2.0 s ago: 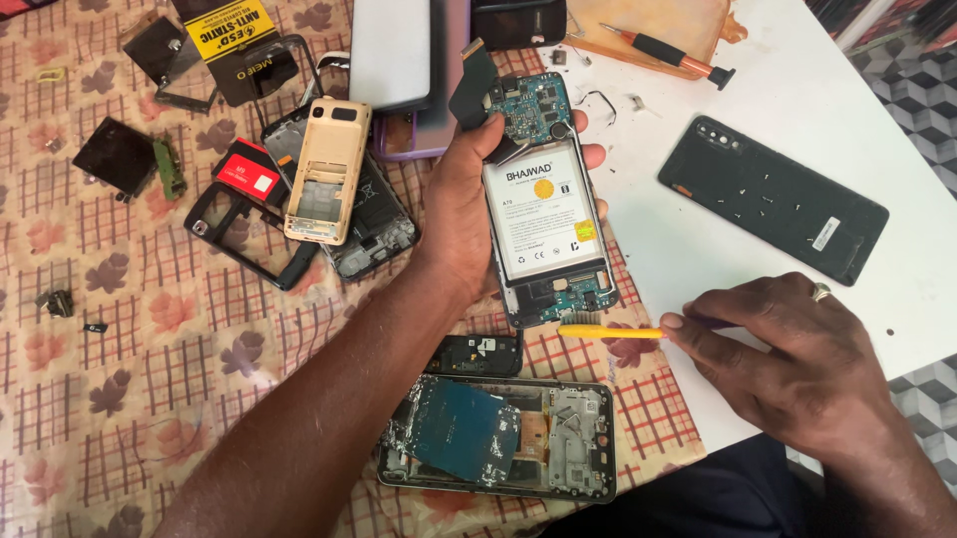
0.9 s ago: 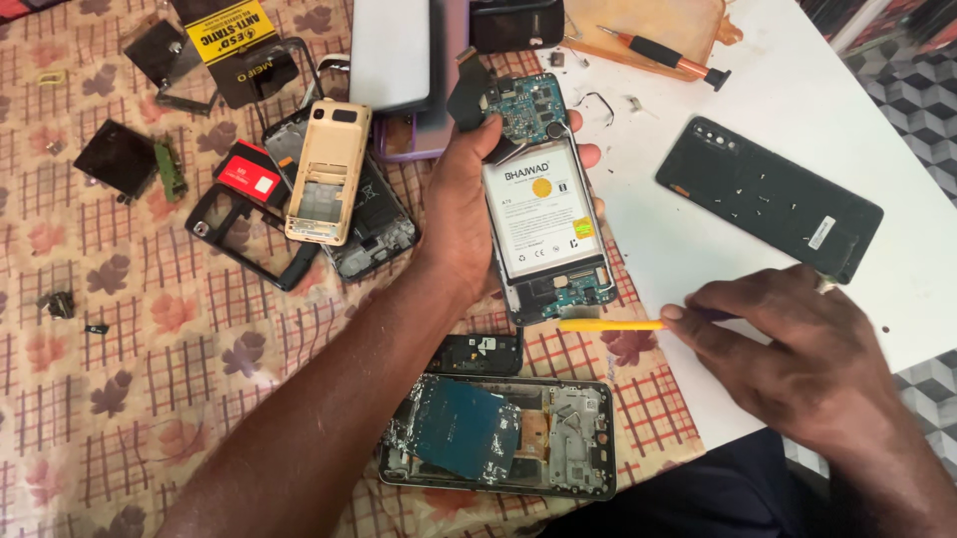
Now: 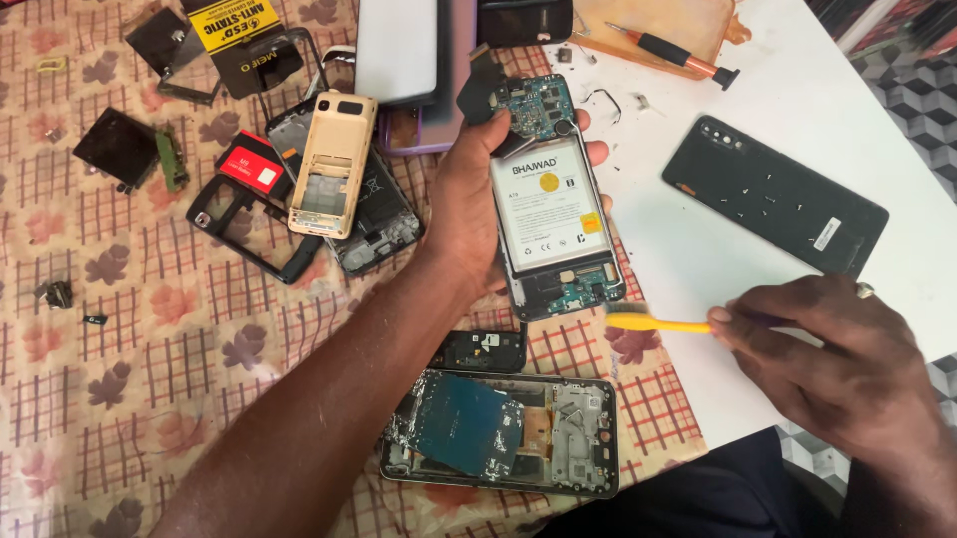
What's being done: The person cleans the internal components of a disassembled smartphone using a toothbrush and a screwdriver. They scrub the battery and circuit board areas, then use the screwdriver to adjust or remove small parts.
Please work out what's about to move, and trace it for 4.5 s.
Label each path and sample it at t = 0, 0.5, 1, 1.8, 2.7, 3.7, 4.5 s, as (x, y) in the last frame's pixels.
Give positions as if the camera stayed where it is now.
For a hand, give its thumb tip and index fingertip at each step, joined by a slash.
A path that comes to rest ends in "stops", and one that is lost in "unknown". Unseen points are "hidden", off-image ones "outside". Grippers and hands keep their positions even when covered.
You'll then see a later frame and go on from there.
yellow and purple toothbrush: (692, 326) (664, 333) (659, 324) (650, 329) (640, 332) (646, 326) (662, 324)
right hand: (727, 348)/(723, 324) (695, 350)/(695, 330) (692, 343)/(691, 323) (680, 345)/(679, 325) (676, 344)/(670, 326) (686, 340)/(678, 317) (693, 344)/(694, 318)

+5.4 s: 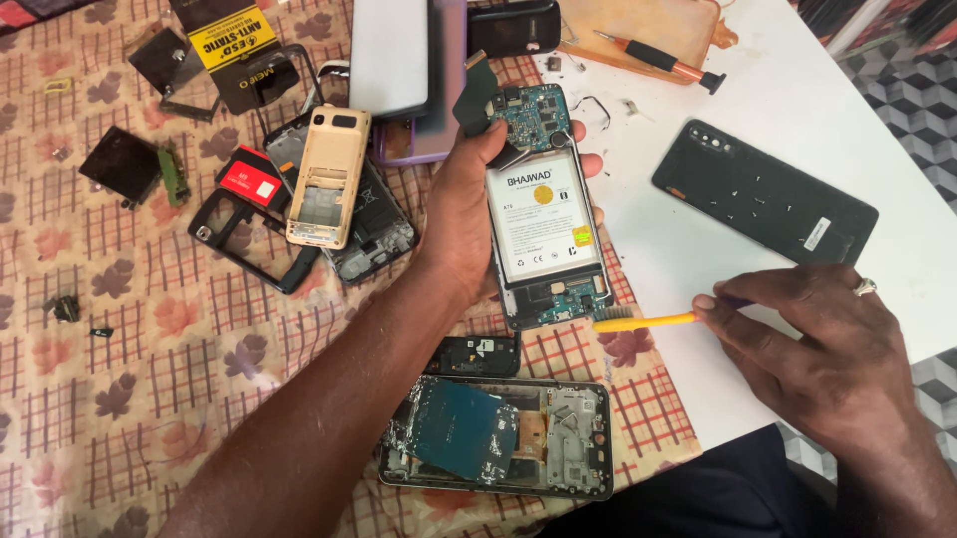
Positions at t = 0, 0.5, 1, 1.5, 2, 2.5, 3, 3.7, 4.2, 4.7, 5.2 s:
yellow and purple toothbrush: (677, 318) (672, 313) (626, 323) (595, 336) (602, 318) (632, 294) (679, 293) (696, 305) (694, 321) (652, 311) (694, 314)
right hand: (715, 330)/(713, 316) (709, 326)/(697, 303) (660, 332)/(656, 321) (622, 369)/(623, 337) (625, 359)/(626, 319) (670, 318)/(658, 293) (712, 324)/(713, 295) (737, 358)/(728, 303) (741, 372)/(736, 328) (706, 346)/(689, 311) (732, 354)/(729, 313)

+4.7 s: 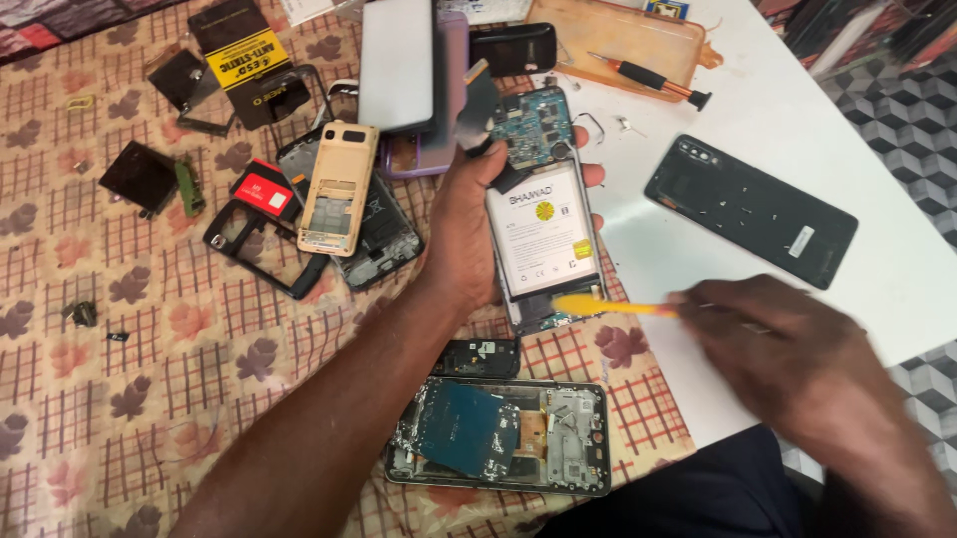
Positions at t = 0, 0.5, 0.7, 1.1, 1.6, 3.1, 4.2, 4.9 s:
yellow and purple toothbrush: (643, 308) (683, 311) (656, 312) (657, 312) (664, 326) (663, 316) (639, 305) (622, 313)
right hand: (694, 341)/(678, 307) (719, 348)/(715, 309) (701, 358)/(691, 319) (694, 356)/(696, 320) (690, 360)/(695, 325) (695, 347)/(699, 313) (670, 345)/(674, 311) (649, 338)/(655, 308)

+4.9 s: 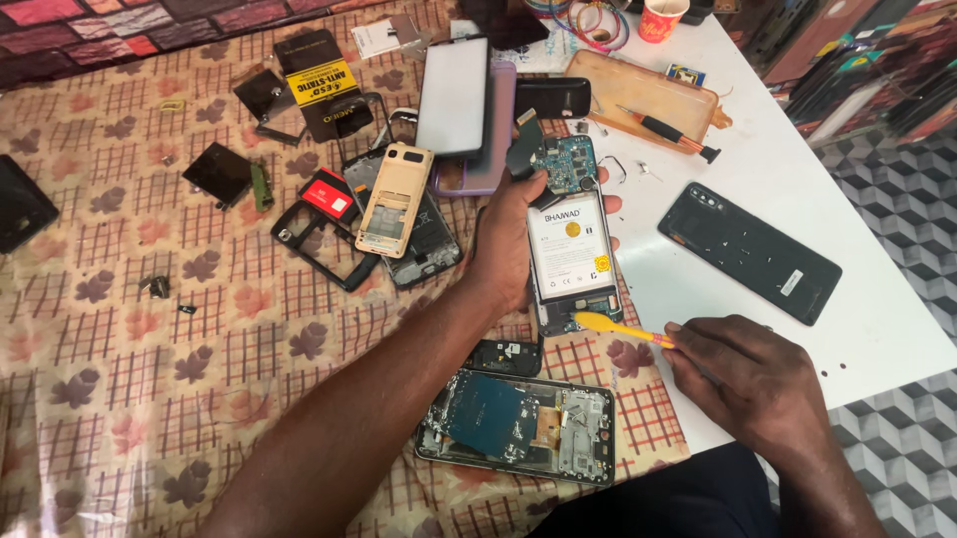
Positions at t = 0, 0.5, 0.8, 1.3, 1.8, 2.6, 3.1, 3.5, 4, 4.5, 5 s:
yellow and purple toothbrush: (644, 335) (647, 323) (675, 300) (656, 314) (622, 317) (640, 304) (632, 288) (606, 310) (600, 323) (596, 303) (594, 295)
left hand: (540, 169)/(582, 151) (542, 179)/(574, 157) (543, 178)/(583, 158) (541, 180)/(587, 157) (550, 185)/(588, 165) (551, 185)/(584, 161) (548, 183)/(573, 154) (549, 183)/(573, 156) stops
right hand: (668, 360)/(676, 333) (670, 348)/(677, 324) (692, 329)/(702, 304) (677, 336)/(688, 314) (654, 342)/(649, 311) (680, 328)/(673, 300) (653, 321)/(662, 296) (630, 344)/(640, 316) (617, 367)/(631, 339) (609, 356)/(625, 332) (608, 345)/(626, 322)

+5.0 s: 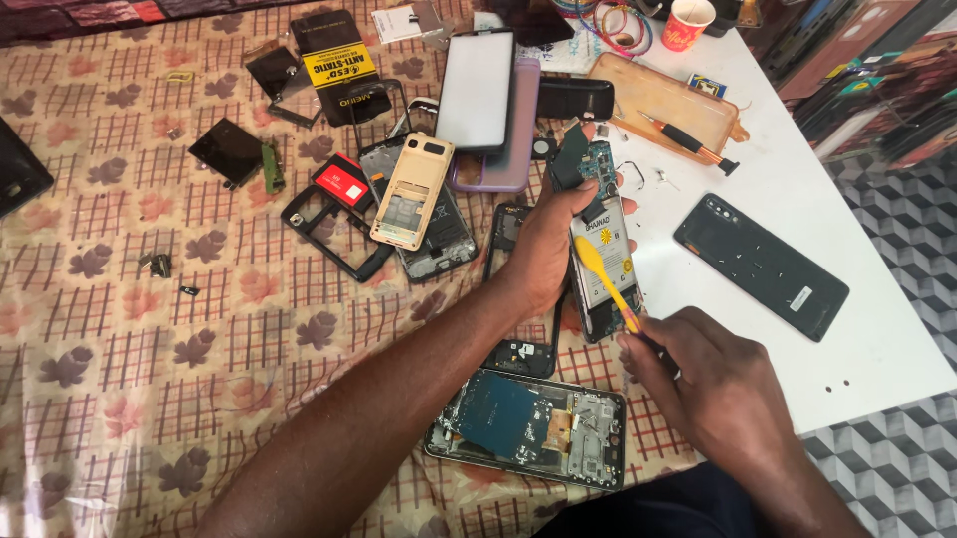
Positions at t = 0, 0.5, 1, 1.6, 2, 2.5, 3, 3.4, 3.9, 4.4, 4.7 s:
yellow and purple toothbrush: (619, 300) (678, 330) (694, 304) (686, 273) (700, 251) (694, 145) (641, 293) (654, 285) (640, 276) (649, 257) (641, 257)
left hand: (588, 184)/(603, 159) (574, 173)/(611, 159) (585, 178)/(619, 129) (594, 184)/(622, 139) (601, 194)/(633, 134) (590, 228)/(620, 154) (592, 217)/(617, 159) (593, 218)/(598, 152) (594, 220)/(599, 145) (592, 214)/(598, 148) (590, 208)/(606, 158)
right hand: (631, 352)/(651, 329) (701, 385)/(704, 357) (709, 355)/(716, 325) (691, 326)/(706, 294) (714, 299)/(733, 277) (676, 217)/(678, 176) (645, 320)/(637, 293) (642, 323)/(638, 288) (628, 319)/(618, 285) stops

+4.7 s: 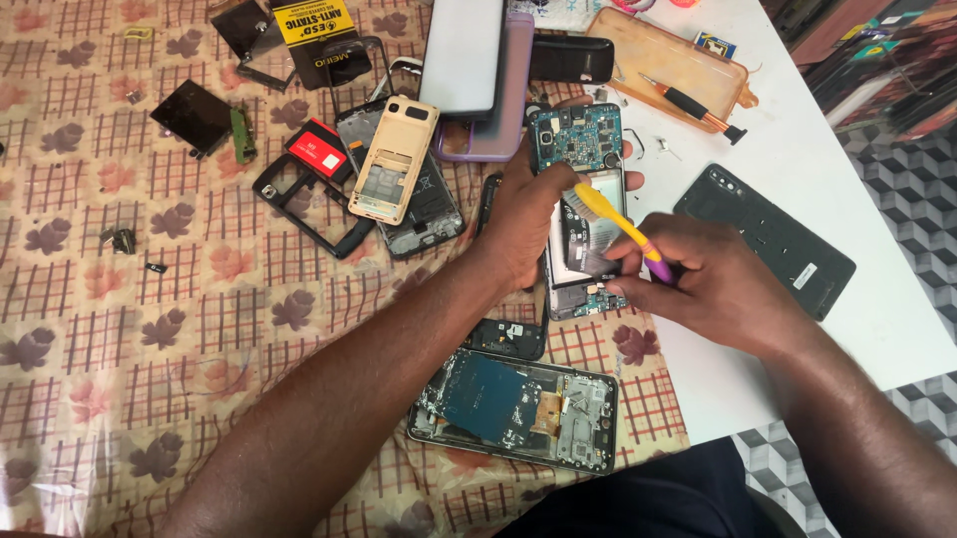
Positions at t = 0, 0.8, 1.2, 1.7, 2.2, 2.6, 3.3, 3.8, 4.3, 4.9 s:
yellow and purple toothbrush: (630, 229) (633, 225) (623, 235) (609, 287) (610, 307) (610, 308) (607, 311) (599, 321) (609, 277) (618, 244)
left hand: (576, 176)/(594, 122) (574, 175)/(578, 108) (584, 181)/(586, 122) (581, 176)/(593, 124) (581, 175)/(595, 129) (581, 172)/(596, 132) (580, 164)/(591, 125) (578, 162)/(588, 135) (583, 169)/(604, 146) (580, 171)/(593, 141)
right hand: (617, 292)/(610, 259) (624, 292)/(617, 263) (610, 295)/(624, 245) (609, 308)/(599, 277) (614, 315)/(606, 279) (618, 306)/(615, 279) (629, 316)/(606, 290) (626, 344)/(610, 298) (614, 300)/(620, 278) (615, 287)/(625, 268)

